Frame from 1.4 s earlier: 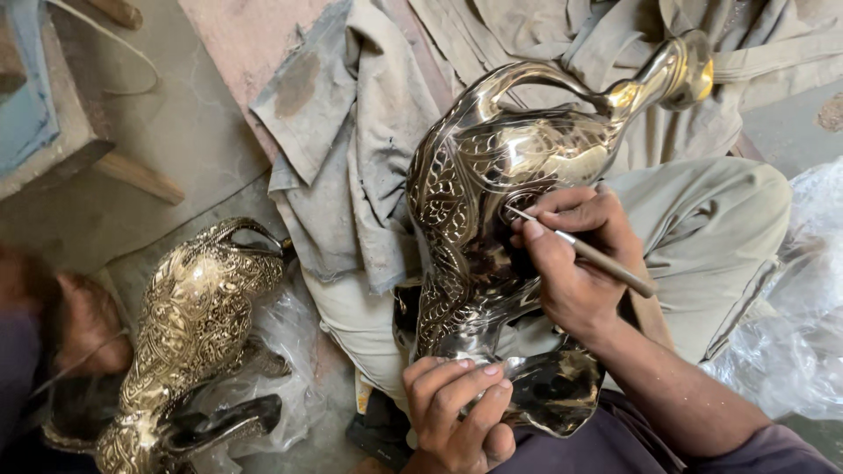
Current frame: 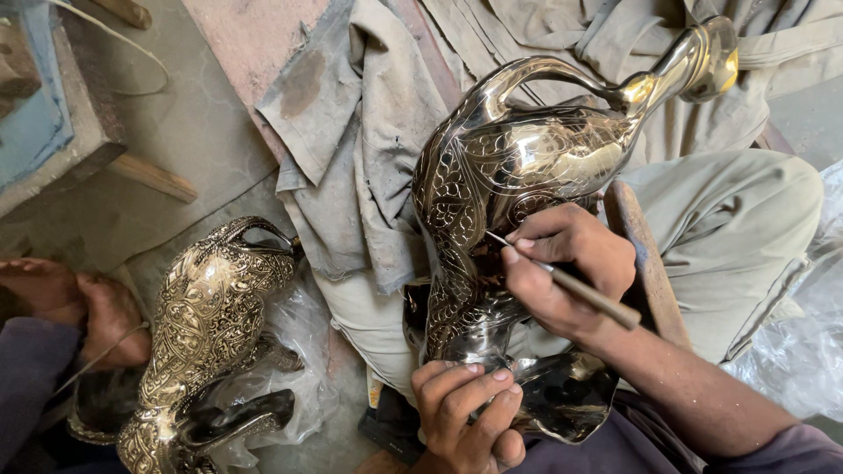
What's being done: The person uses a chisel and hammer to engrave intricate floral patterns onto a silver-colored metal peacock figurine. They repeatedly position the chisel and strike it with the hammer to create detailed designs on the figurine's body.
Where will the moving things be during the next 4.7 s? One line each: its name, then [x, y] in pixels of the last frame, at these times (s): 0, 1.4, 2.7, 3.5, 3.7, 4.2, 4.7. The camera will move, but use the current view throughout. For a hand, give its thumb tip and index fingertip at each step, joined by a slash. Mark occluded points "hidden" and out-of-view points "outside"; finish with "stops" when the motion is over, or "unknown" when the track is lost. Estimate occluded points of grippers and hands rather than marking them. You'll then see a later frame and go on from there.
thin engraving chisel: [569, 282] [585, 272] [575, 265] [569, 260] [571, 263] [590, 266] [556, 469]
left hand: [519, 438]/[516, 390] [520, 441]/[518, 391] [545, 422]/[522, 377] [524, 400]/[507, 366] [523, 400]/[506, 367] [498, 385]/[480, 354] outside/[546, 436]
right hand: [515, 245]/[537, 249] [525, 240]/[546, 243] [519, 234]/[542, 235] [513, 228]/[537, 233] [513, 233]/[536, 239] [530, 264]/[548, 256] [546, 431]/[545, 396]

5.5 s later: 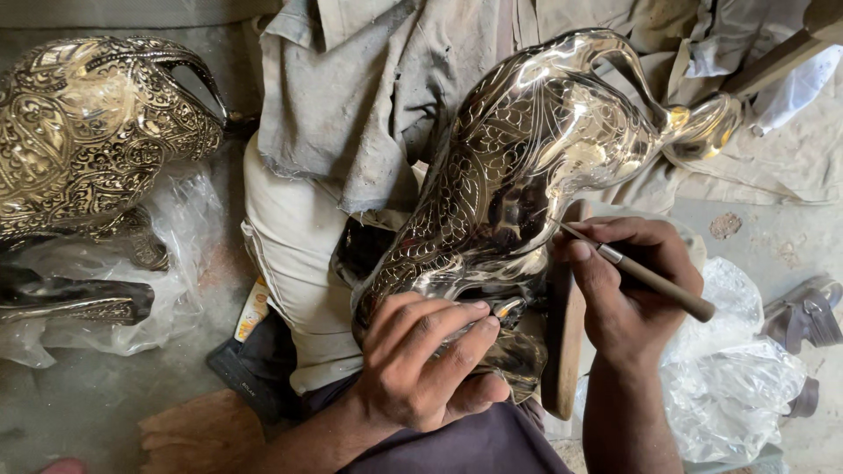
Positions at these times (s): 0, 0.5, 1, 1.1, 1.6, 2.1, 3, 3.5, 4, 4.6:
partly engraved shiny metal figurine: [507, 198] [510, 243] stops
thin engraving chisel: [639, 271] [553, 335] [471, 192] [483, 200] [521, 236] [571, 222] [663, 197] [603, 170] [558, 192] [587, 193]
flat wooden mallet stick: [566, 313] [566, 313] [580, 295] [598, 301] [769, 266] [697, 220] [760, 249] [827, 150] [752, 175] [773, 195]
left hand: [506, 392]/[491, 323] [545, 365]/[532, 330] [509, 211]/[476, 188] [524, 211]/[494, 195] [561, 244]/[530, 230] [540, 223]/[512, 212] [620, 215]/[647, 185] [585, 212]/[595, 175] [571, 215]/[552, 184] [581, 226]/[593, 174]
right hand: [581, 245]/[594, 240] [557, 348]/[576, 321] [559, 352]/[601, 320] [587, 353]/[625, 322] [775, 311]/[832, 283] outside [765, 279]/[791, 228] [811, 234]/outside outside [799, 210]/[810, 185]

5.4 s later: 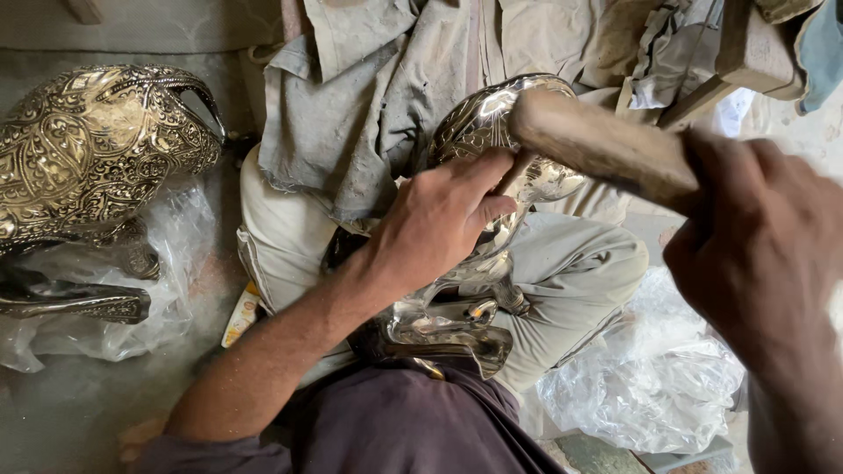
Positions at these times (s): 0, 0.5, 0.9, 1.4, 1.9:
thin engraving chisel: [514, 174] [416, 154] [347, 140] [391, 123] [402, 120]
flat wooden mallet stick: [652, 165] [621, 202] [561, 195] [376, 84] [406, 70]
left hand: [516, 200]/[513, 168] [473, 205]/[461, 193] [366, 148]/[368, 148] [386, 99]/[363, 68] [392, 97]/[381, 71]
right hand: [712, 183]/[713, 131] [686, 202]/[666, 150] [587, 235]/[592, 173] [376, 55]/[356, 27] unknown

